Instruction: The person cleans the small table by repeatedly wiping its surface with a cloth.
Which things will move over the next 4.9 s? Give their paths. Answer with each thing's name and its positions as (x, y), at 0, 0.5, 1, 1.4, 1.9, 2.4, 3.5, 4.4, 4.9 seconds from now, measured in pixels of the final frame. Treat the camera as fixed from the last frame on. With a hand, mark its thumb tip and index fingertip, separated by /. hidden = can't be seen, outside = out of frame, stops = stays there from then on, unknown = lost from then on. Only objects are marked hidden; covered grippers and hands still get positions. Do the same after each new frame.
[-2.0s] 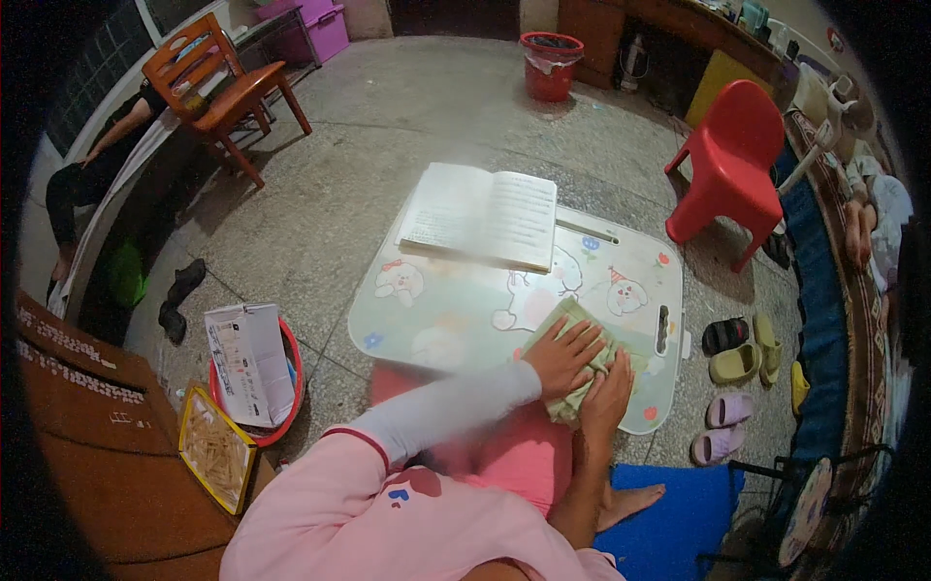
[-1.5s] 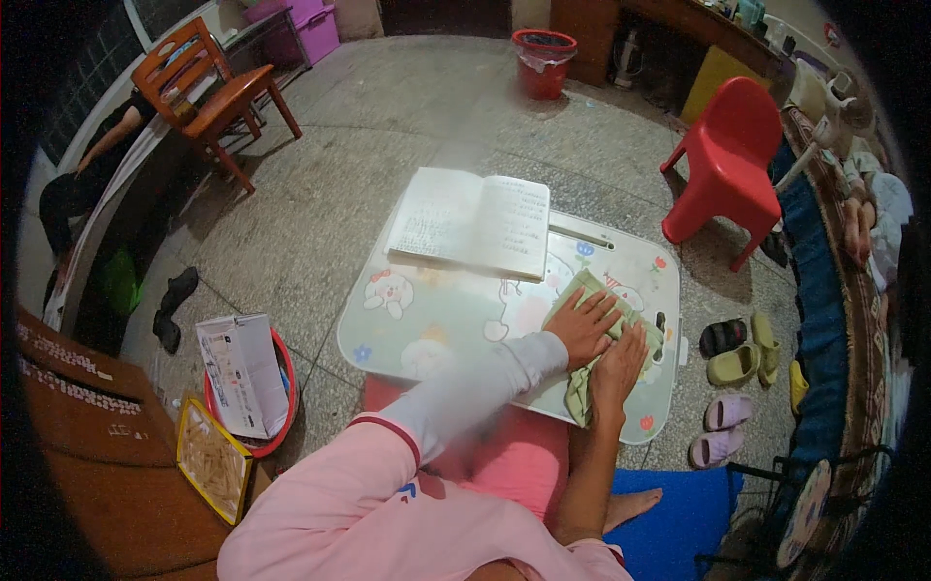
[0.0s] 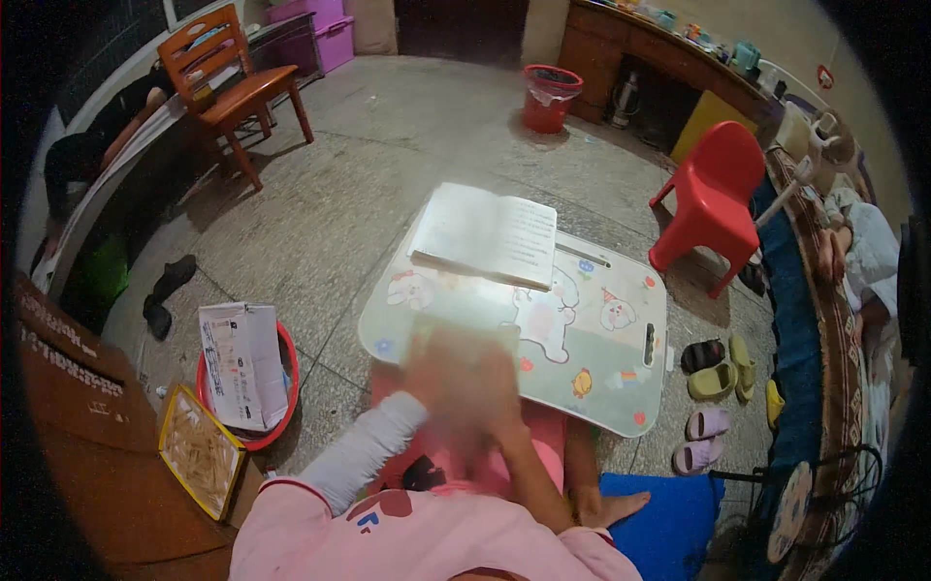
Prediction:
light green cloth: (465, 360) (584, 371) (499, 325) (431, 329) (519, 363) (575, 361) (440, 347) (589, 370) (506, 331)
left hand: (467, 376)/(468, 341) (587, 387)/(595, 357) (495, 325)/(496, 298) (430, 342)/(426, 307) (518, 384)/(520, 352) (572, 368)/(579, 340) (445, 359)/(438, 326) (585, 369)/(590, 350) (496, 327)/(504, 306)
right hand: (474, 372)/(476, 349) (597, 386)/(615, 364) (501, 328)/(517, 306) (440, 336)/(444, 304) (527, 379)/(536, 362) (581, 370)/(592, 350) (449, 357)/(451, 334) (595, 371)/(608, 354) (512, 328)/(523, 306)

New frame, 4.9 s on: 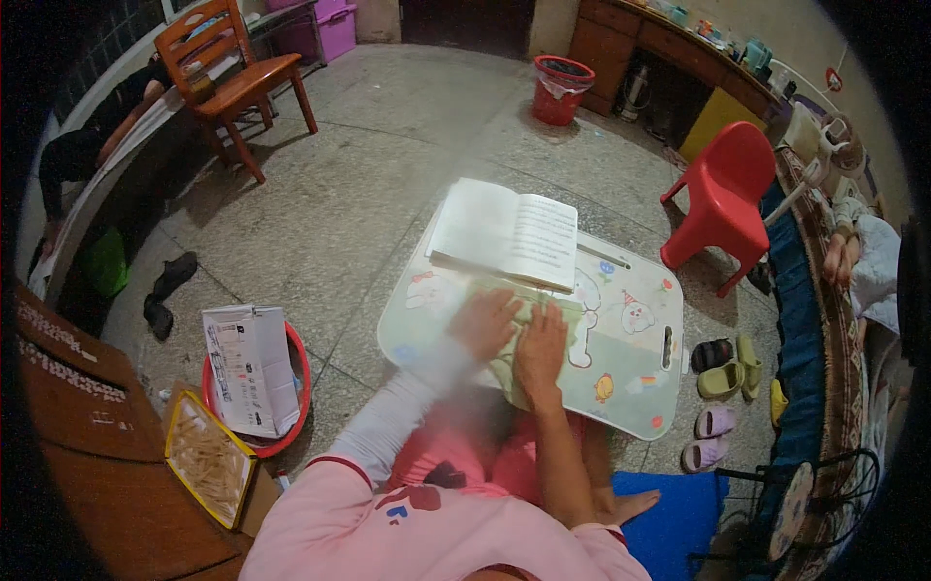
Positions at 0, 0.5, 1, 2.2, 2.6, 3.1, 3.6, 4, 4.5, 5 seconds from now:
light green cloth: (521, 331) (449, 333) (516, 364) (546, 339) (441, 320) (479, 357) (601, 378) (601, 364) (509, 329) (437, 323)
left hand: (511, 327)/(518, 306) (443, 343)/(444, 310) (506, 374)/(508, 347) (542, 348)/(550, 320) (443, 334)/(443, 301) (483, 378)/(476, 346) (597, 403)/(610, 371) (604, 375)/(612, 344) (500, 335)/(508, 315) (434, 332)/(434, 297)
right hand: (526, 328)/(537, 306) (458, 333)/(459, 312) (529, 374)/(529, 352) (549, 347)/(563, 326) (447, 326)/(454, 296) (492, 363)/(497, 338) (609, 397)/(629, 372) (610, 373)/(626, 353) (508, 335)/(524, 310) (447, 322)/(449, 296)

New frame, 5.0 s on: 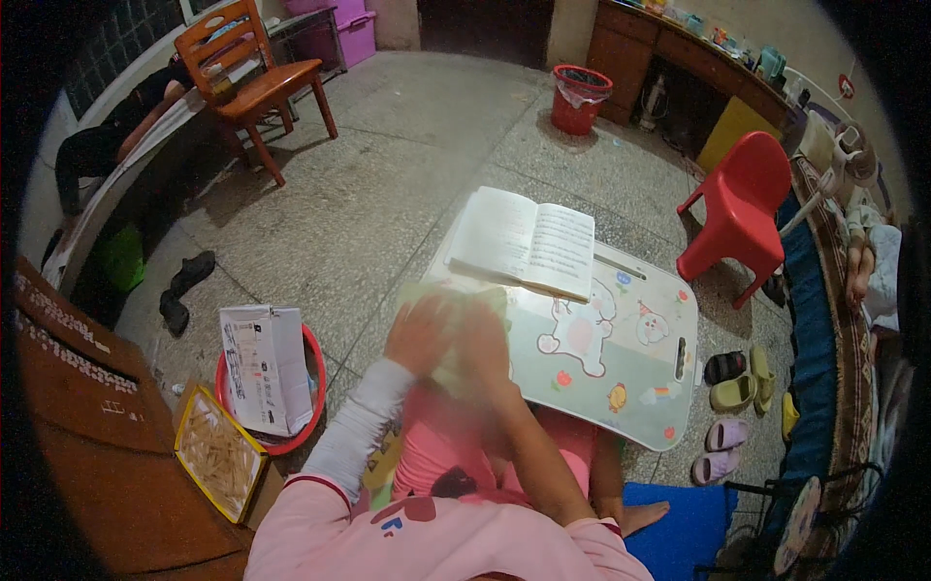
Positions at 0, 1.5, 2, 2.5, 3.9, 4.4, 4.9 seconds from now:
light green cloth: (454, 330) (621, 366) (564, 349) (465, 323) (625, 379) (553, 348) (453, 331)
left hand: (451, 338)/(452, 304) (623, 375)/(629, 346) (559, 356)/(567, 329) (457, 322)/(457, 290) (620, 389)/(628, 360) (548, 358)/(557, 328) (451, 339)/(452, 307)
right hand: (464, 329)/(467, 303) (630, 372)/(644, 353) (571, 353)/(584, 333) (469, 319)/(478, 296) (634, 384)/(651, 364) (563, 352)/(575, 331) (467, 324)/(467, 296)

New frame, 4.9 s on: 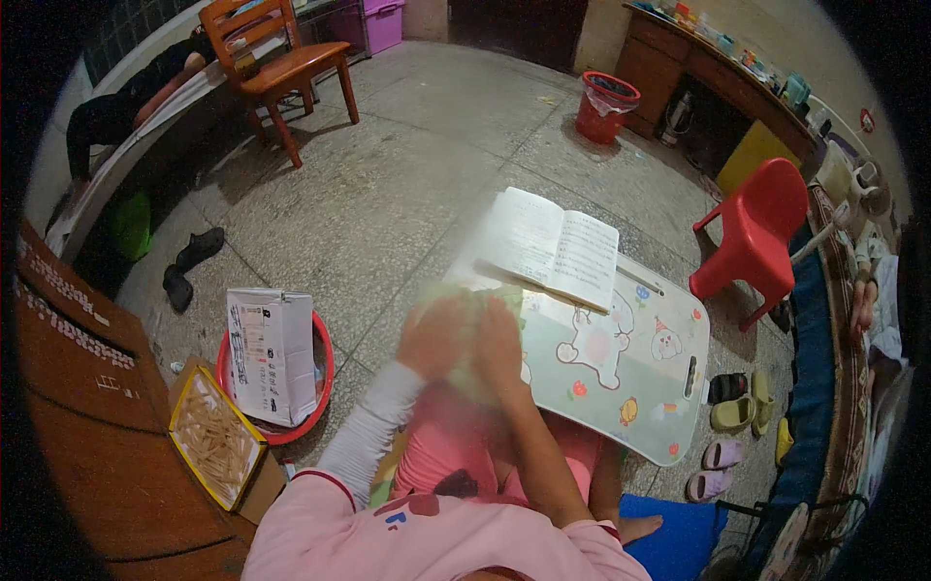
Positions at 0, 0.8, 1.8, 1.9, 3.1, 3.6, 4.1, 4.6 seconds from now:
light green cloth: (468, 331) (570, 386) (590, 373) (566, 362) (523, 375) (625, 404) (608, 374) (518, 341)
left hand: (467, 340)/(470, 307) (561, 411)/(570, 377) (585, 389)/(598, 359) (560, 376)/(571, 349) (507, 388)/(511, 351) (615, 415)/(629, 378) (608, 376)/(614, 342) (513, 338)/(515, 304)
right hand: (482, 326)/(485, 298) (587, 404)/(598, 378) (597, 381)/(615, 360) (575, 370)/(590, 347) (532, 390)/(538, 363) (639, 416)/(651, 398) (616, 376)/(636, 359) (524, 337)/(543, 316)

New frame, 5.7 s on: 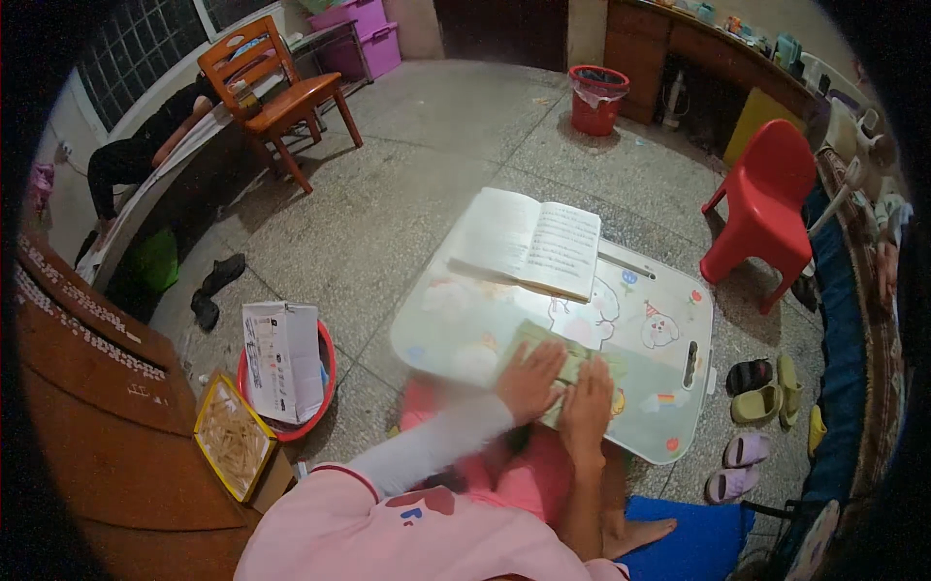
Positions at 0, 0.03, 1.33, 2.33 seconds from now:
light green cloth: (561, 376) (574, 379) (501, 330) (549, 372)
left hand: (558, 390)/(559, 352) (569, 393)/(572, 355) (499, 328)/(505, 299) (544, 388)/(544, 351)
right hand: (570, 390)/(583, 364) (581, 393)/(595, 367) (510, 328)/(526, 304) (555, 389)/(569, 359)

